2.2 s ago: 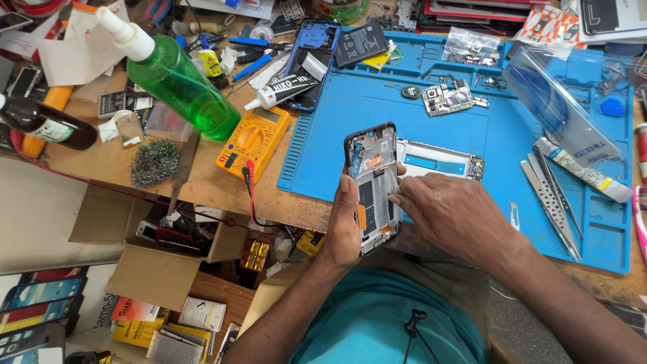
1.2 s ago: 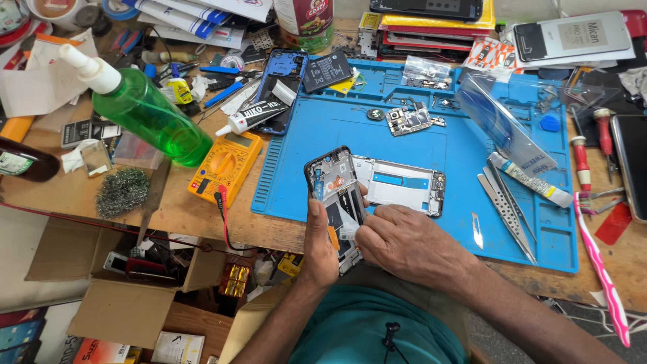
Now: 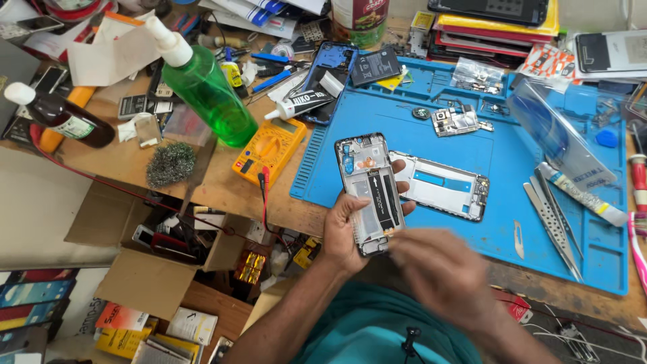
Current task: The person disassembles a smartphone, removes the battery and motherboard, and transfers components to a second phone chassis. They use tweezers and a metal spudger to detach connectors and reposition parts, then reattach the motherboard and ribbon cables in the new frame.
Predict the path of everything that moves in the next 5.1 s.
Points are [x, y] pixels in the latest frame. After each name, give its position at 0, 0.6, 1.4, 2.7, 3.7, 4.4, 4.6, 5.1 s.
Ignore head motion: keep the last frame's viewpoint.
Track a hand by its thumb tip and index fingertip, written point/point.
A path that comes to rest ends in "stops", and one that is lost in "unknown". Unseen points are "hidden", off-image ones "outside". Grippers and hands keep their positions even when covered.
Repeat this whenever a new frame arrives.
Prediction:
gray phone chassis with copper strip: [370, 194] [376, 206] [381, 201] [384, 210] [389, 208] [317, 181] [310, 170] [326, 167]
black and orange ribbon cable: [380, 199] [385, 212] [388, 203] [392, 206] [409, 211] [511, 156] [530, 176] [538, 186]
left hand: [366, 197]/[385, 155] [364, 207]/[396, 177] [371, 199]/[402, 175] [373, 213]/[403, 183] [376, 210]/[408, 188] [308, 169]/[328, 151] [318, 150]/[298, 119] [408, 211]/[414, 145]
right hand: [395, 254]/[392, 236] [414, 261]/[395, 240] [408, 224]/[410, 213] [414, 233]/[412, 230] [424, 222]/[434, 219] [517, 195]/[531, 196] [537, 204]/[546, 197] [546, 218]/[552, 204]

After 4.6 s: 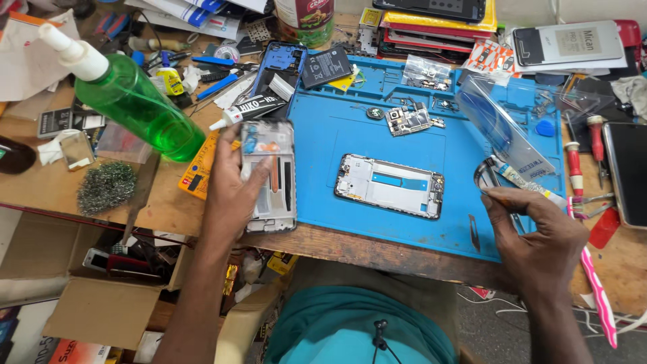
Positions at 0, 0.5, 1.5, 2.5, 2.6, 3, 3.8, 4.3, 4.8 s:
gray phone chassis with copper strip: [269, 177] [288, 176] stops
black and orange ribbon cable: [483, 172] [490, 182] [457, 174] stops
perforated silver tweezers: [495, 228] [495, 228] [495, 228] [495, 228] [495, 228] [495, 228] [495, 228] [563, 207] outside
perforated silver tweezers: [506, 211] [506, 211] [506, 211] [506, 211] [506, 211] [506, 211] hidden hidden [563, 214]
left hand: [273, 158]/[250, 125] [368, 217]/[369, 150] [357, 204]/[391, 187] [365, 189]/[370, 191] [368, 188]/[377, 187] [392, 224]/[394, 216] [383, 260]/[387, 254] [422, 257]/[431, 253] [463, 260]/[470, 253]
right hand: [490, 201]/[497, 193] [498, 214]/[503, 200] [499, 220]/[496, 191] [487, 252]/[488, 229] [495, 246]/[500, 229] [564, 248]/[564, 230] [549, 270]/[552, 237] [553, 232]/[558, 214] [596, 249]/[624, 227]

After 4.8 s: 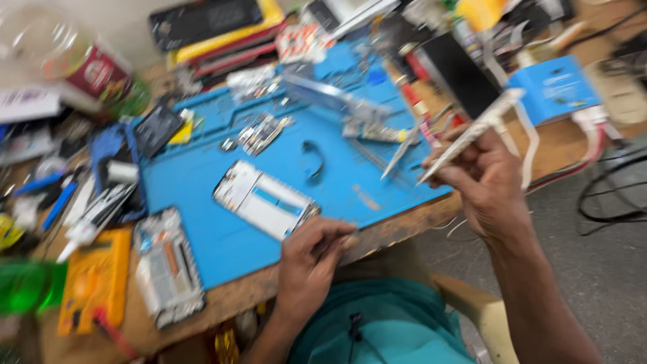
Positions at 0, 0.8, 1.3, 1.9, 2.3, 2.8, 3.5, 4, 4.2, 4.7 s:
white phone chassis: [266, 202] [266, 202] [266, 202] [266, 202] [266, 202] [266, 202] [266, 202] [258, 206] stops
perforated silver tweezers: [471, 135] [418, 207] [400, 229] [113, 172] [146, 166] stops
perforated silver tweezers: [401, 152] [390, 165] stops
small scalpel blade: [365, 197] [365, 197] [365, 197] [365, 197] [365, 197] [353, 197] [358, 198] [364, 199] [365, 201] [353, 217]
blue protective film strip: [277, 202] [277, 202] [277, 202] [277, 202] [277, 202] [277, 202] [277, 202] [267, 208] [258, 207] [253, 206]
left hand: [349, 242]/[350, 232] [345, 235]/[350, 227] [344, 250]/[348, 245] [132, 188]/[129, 187] [233, 222]/[226, 196] [247, 244]/[238, 218] [277, 265]/[270, 251] [284, 256]/[272, 242] [267, 261]/[257, 243] [251, 260]/[240, 244]
right hand: [439, 167]/[447, 137] [381, 224]/[390, 209] [385, 227]/[384, 220] [396, 192]/[395, 174] [362, 191]/[355, 177] [362, 220]/[352, 202] [356, 203]/[345, 187] [371, 205]/[356, 189] [387, 211]/[356, 193] [390, 208]/[348, 206]

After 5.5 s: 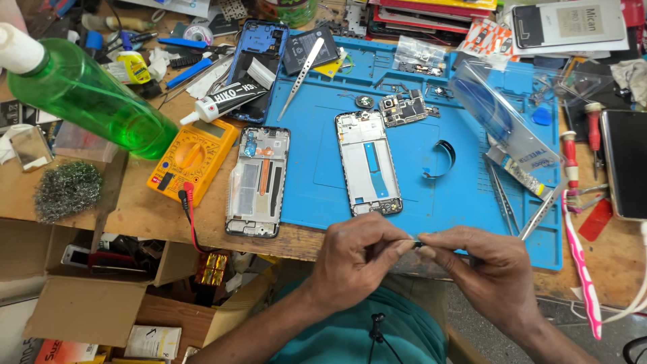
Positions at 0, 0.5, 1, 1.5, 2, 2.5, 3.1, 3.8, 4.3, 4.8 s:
small scalpel blade: [416, 244] [383, 192] [379, 188] [383, 192] [388, 192] [388, 191] [450, 209] [459, 211] stops
blue protective film strip: [375, 170] [375, 170] [375, 170] [375, 170] [364, 158] [368, 165] [365, 164] [360, 145] [356, 128] [358, 116]
left hand: [408, 243]/[406, 244] [359, 230]/[358, 202] [361, 228]/[358, 200] [368, 199]/[369, 194] [367, 187]/[362, 186] [368, 178]/[361, 177] [364, 153]/[356, 151] [356, 129]/[351, 122] [355, 105]/[348, 104] [355, 81]/[347, 83]
right hand: [431, 250]/[425, 231] [404, 205]/[393, 190] [401, 203]/[391, 188] [400, 202]/[392, 186] [399, 205]/[390, 189] [401, 204]/[393, 189] [457, 219]/[455, 202] [462, 225]/[463, 206] stops

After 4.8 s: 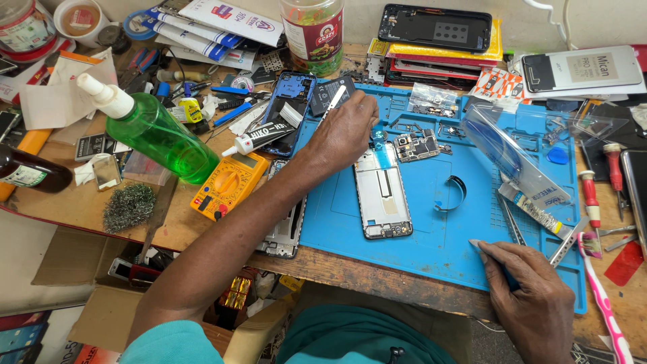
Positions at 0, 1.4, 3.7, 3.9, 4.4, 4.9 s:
gray phone chassis with copper strip: [284, 214] [284, 214] [286, 192] [284, 198] [291, 206] [292, 204]
white phone chassis: [382, 190] [384, 184] [393, 205] stops
black and orange ribbon cable: [457, 193] [507, 229] hidden [491, 218] stops
blue protective film strip: [381, 151] hidden hidden [347, 113] stops
left hand: [379, 121]/[372, 122] [352, 180]/[411, 149] [291, 233]/[277, 192] [295, 231]/[284, 196] [300, 236]/[290, 207] [308, 242]/[294, 204]
right hand: [484, 261]/[484, 241] [494, 251]/[493, 239] unknown

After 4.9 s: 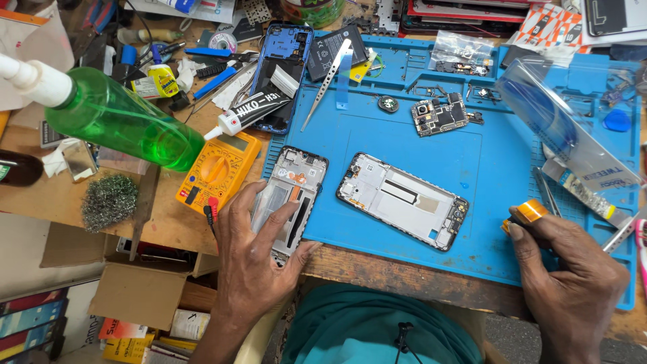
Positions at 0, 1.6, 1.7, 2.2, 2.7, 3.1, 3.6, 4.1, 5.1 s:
gray phone chassis with copper strip: [290, 202] [306, 205] [303, 202] stops
black and orange ribbon cable: [527, 213] hidden [546, 222] [506, 228] [467, 208] [466, 202] [491, 235] [436, 203] [468, 210]
left hand: [311, 245]/[292, 203] [320, 253]/[299, 216] [326, 252]/[309, 220] [498, 243]/[528, 211] [450, 185]/[459, 212] [441, 182]/[459, 207] [469, 240]/[506, 215] [435, 204]/[453, 196] [458, 212]/[467, 196]
right hand: [514, 227]/[528, 217] [502, 227]/[508, 221] [521, 230]/[528, 223] [499, 243]/[485, 231] [494, 240]/[495, 223] [498, 235]/[495, 217] [498, 231]/[489, 213] [510, 220]/[504, 203] [500, 226]/[498, 206]

